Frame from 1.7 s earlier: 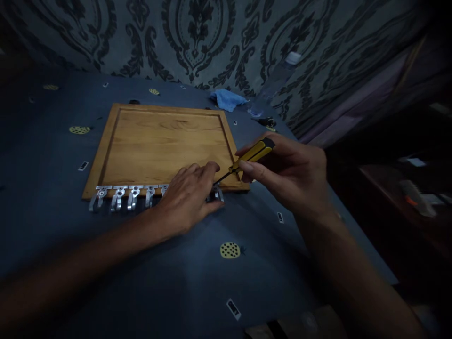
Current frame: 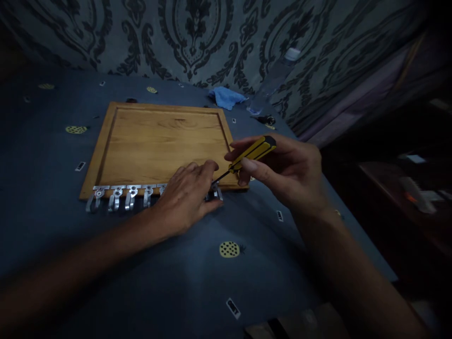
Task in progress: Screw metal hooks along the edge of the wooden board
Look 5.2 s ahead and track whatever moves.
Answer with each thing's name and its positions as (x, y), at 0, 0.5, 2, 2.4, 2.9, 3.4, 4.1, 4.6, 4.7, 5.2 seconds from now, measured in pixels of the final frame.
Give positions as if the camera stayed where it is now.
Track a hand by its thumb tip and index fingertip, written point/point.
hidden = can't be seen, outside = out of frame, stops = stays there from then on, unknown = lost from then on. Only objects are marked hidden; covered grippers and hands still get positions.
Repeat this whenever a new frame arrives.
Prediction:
yellow and black screwdriver: (247, 157) (247, 157) (252, 157) (249, 165) (247, 159) (246, 157) (270, 149) (251, 156) (249, 157) (246, 159)
right hand: (235, 161)/(233, 146) (225, 163)/(237, 160) (239, 152)/(243, 157) (230, 167)/(236, 167) (230, 165)/(231, 159) (227, 163)/(232, 160) (268, 136)/(257, 142) (243, 149)/(240, 154) (241, 150)/(238, 155) (232, 159)/(230, 160)

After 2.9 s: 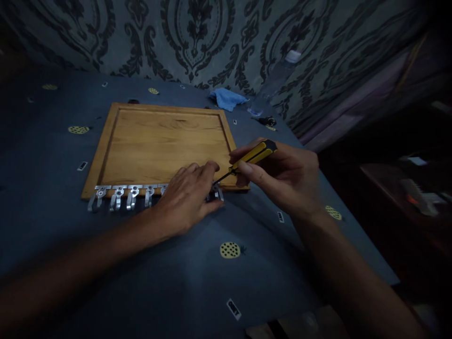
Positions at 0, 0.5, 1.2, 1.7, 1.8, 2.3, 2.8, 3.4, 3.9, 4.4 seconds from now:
yellow and black screwdriver: (248, 160) (248, 158) (271, 149) (252, 157) (250, 158) (247, 160) (248, 158) (256, 156) (250, 158) (247, 160)
right hand: (231, 165)/(232, 159) (228, 163)/(233, 161) (269, 137)/(258, 143) (245, 150)/(241, 154) (242, 151)/(239, 155) (233, 160)/(231, 160) (238, 155)/(233, 154) (253, 149)/(244, 148) (242, 155)/(235, 154) (230, 160)/(233, 162)

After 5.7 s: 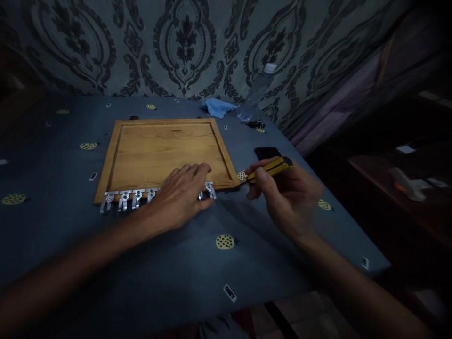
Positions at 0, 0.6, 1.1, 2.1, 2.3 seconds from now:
yellow and black screwdriver: (260, 173) (249, 163) (252, 168) (256, 168) (256, 168)
left hand: (208, 198)/(209, 178) (161, 202)/(162, 199) (213, 200)/(214, 169) stops
right hand: (254, 168)/(251, 171) (247, 154)/(244, 158) (251, 163)/(246, 161) (251, 168)/(248, 162) (251, 167)/(248, 161)

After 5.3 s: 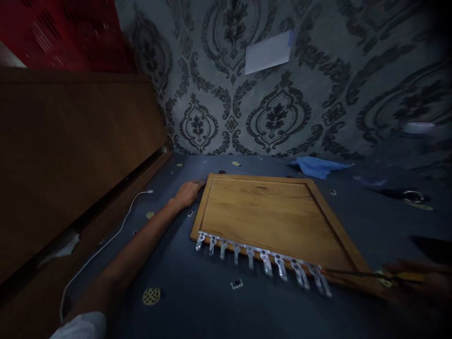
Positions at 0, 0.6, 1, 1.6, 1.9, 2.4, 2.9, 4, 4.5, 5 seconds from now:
yellow and black screwdriver: hidden hidden (423, 282) (443, 292) (449, 296) outside (446, 297) (435, 297) (405, 296) (420, 321)
left hand: (206, 194)/(206, 186) (201, 190)/(198, 185) (221, 200)/(212, 199) (305, 253)/(297, 252) (328, 265)/(328, 264) (314, 266)/(323, 274) (310, 266)/(322, 276) (312, 268)/(320, 278) (316, 260)/(322, 269) (323, 258)/(329, 268)

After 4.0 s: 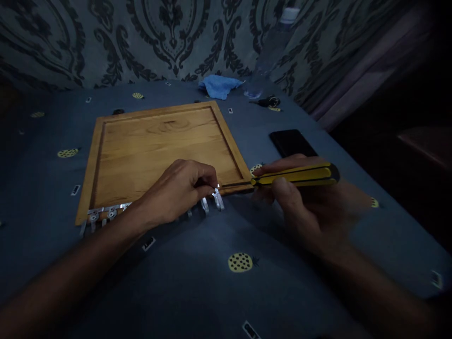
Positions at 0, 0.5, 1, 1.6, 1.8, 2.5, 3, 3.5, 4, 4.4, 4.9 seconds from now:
yellow and black screwdriver: (281, 178) (263, 186) (266, 189) (252, 171) stops
small dark screw: hidden hidden hidden hidden hidden hidden (196, 247) (208, 234) (216, 189) stops
left hand: (210, 189)/(215, 194) (210, 182)/(214, 188) (209, 181)/(214, 189) (204, 214)/(213, 226) (194, 225)/(211, 227) (186, 263)/(214, 233) (193, 248)/(208, 230) (203, 231)/(215, 200) (219, 259)/(213, 270) (221, 258)/(216, 264) (221, 256)/(216, 266)
right hand: (265, 178)/(258, 173) (250, 174)/(248, 176) (250, 173)/(251, 162) (195, 231)/(204, 220) (191, 235)/(205, 221) (185, 260)/(200, 257) (191, 250)/(202, 247) (215, 230)/(213, 234) (220, 189)/(217, 190) (220, 192)/(215, 192) (219, 193)/(211, 194)

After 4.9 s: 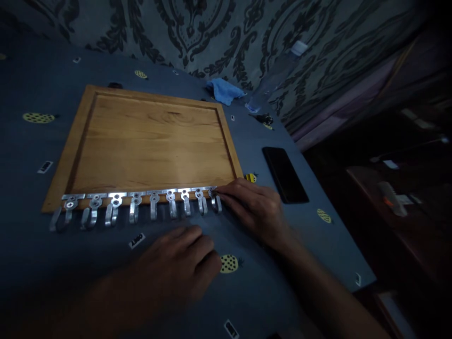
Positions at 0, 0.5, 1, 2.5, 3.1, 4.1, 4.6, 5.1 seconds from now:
yellow and black screwdriver: (251, 178) (251, 178) (251, 178) hidden (254, 197) (320, 159) (296, 172) (284, 177)
left hand: (215, 257)/(207, 266) (213, 257)/(205, 268) (211, 258)/(207, 270) (211, 256)/(203, 268) (217, 214)/(223, 180) (212, 207)/(215, 178) stops
right hand: (220, 195)/(211, 194) (220, 195)/(208, 193) (219, 194)/(210, 193) (229, 192)/(218, 181) (239, 181)/(244, 170) (359, 115)/(329, 139) (318, 154)/(312, 155) (303, 160)/(292, 159)

